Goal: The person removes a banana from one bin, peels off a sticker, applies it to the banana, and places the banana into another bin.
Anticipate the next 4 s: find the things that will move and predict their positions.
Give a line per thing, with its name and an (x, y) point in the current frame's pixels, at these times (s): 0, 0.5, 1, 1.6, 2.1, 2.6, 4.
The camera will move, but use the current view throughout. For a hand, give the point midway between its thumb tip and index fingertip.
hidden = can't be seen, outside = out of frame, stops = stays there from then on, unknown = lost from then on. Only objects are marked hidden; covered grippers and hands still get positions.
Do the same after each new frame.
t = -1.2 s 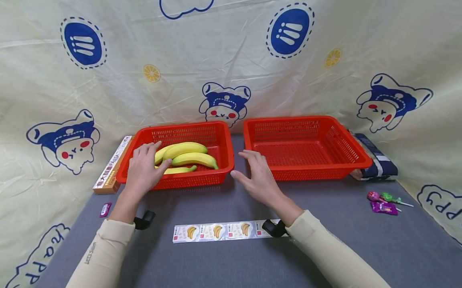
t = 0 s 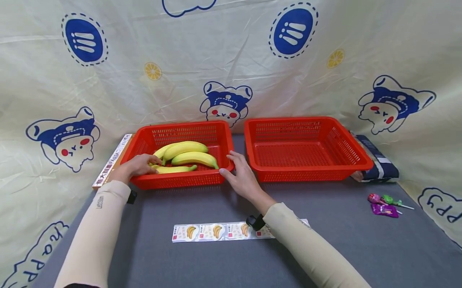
yellow banana: (172, 170) (172, 169) (171, 161) (171, 154) (168, 135) (185, 180) (240, 197)
left hand: (170, 168) (173, 170) (173, 162) (172, 155) (163, 143) (179, 186) (236, 196)

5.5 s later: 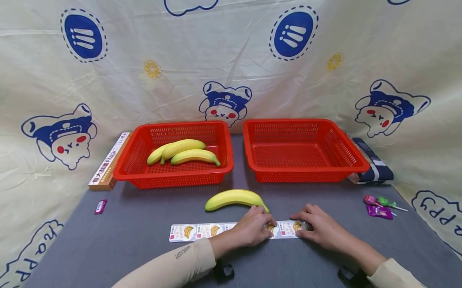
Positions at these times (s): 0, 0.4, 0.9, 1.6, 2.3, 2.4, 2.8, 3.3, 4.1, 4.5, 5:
white banana-print sticker: (291, 229) (291, 229) (291, 230) (297, 237) (273, 201) (267, 200) (249, 196) (236, 193) stops
left hand: (281, 229) (281, 230) (281, 230) (281, 230) (271, 200) (269, 199) (249, 194) (236, 190) (237, 189) (240, 192) (239, 194)
right hand: (300, 224) (300, 227) (302, 229) (309, 233) (286, 201) (281, 201) (264, 195) (251, 193) (253, 190) (249, 192) (246, 194)

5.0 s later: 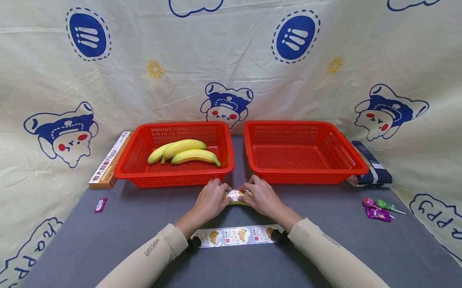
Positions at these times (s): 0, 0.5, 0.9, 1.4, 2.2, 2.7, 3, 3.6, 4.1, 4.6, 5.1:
yellow banana: (236, 199) (236, 199) (236, 199) (236, 199) (237, 200) (240, 201) (240, 202) (289, 150) (284, 163) (285, 167) (285, 167)
white banana-print sticker: (236, 196) (237, 197) (235, 197) (236, 197) (236, 197) (238, 199) (239, 200) (285, 147) (291, 163) (288, 166) (288, 166)
left hand: (239, 194) (241, 195) (238, 195) (237, 196) (236, 199) (229, 204) (229, 203) (271, 156) (281, 163) (278, 156) (221, 145)
right hand: (246, 194) (251, 197) (244, 197) (246, 197) (250, 198) (294, 180) (312, 172) (313, 172) (313, 172) (307, 174) (254, 182)

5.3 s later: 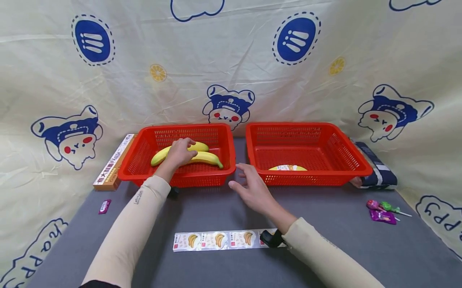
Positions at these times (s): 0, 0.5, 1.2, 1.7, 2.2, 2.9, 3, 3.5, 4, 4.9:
yellow banana: (199, 157) (199, 157) (197, 155) (195, 157) (216, 204) (244, 204) stops
left hand: (205, 148) (198, 157) (193, 156) (188, 167) (210, 207) (241, 206) (240, 205) (255, 227) (258, 238) (258, 238)
right hand: (240, 173) (234, 163) (234, 164) (235, 164) (235, 164) (236, 164) (237, 165) (271, 212) (281, 234) (285, 237)

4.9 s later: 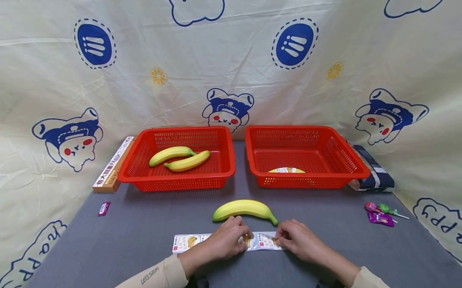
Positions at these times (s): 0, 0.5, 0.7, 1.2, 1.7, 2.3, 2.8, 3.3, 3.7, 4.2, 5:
white banana-print sticker: (271, 240) (277, 238) (268, 228) (253, 218) (245, 203) stops
left hand: (257, 240) (259, 239) (262, 228) (253, 216) (245, 202) (246, 200) (248, 205) (246, 207) (246, 207) (246, 207) (241, 208)
right hand: (284, 239) (290, 235) (282, 227) (266, 216) (260, 204) (257, 200) (255, 201) (257, 203) (260, 203) (258, 207) (260, 202)

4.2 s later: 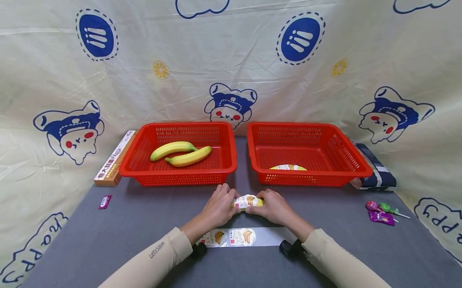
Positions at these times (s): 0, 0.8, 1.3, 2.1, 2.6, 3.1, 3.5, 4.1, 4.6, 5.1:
yellow banana: (246, 204) (246, 205) (247, 205) (279, 158) (296, 157) (290, 166) (285, 165) stops
white banana-print sticker: (246, 202) (246, 203) (246, 203) (274, 155) (296, 154) (296, 167) (287, 164) stops
left hand: (247, 204) (242, 205) (238, 206) (264, 165) (285, 158) (286, 158) (249, 138) (191, 142) (189, 153) (195, 162)
right hand: (259, 204) (261, 199) (306, 176) (316, 173) (316, 174) (316, 175) (285, 188) (243, 169) (237, 160) unknown

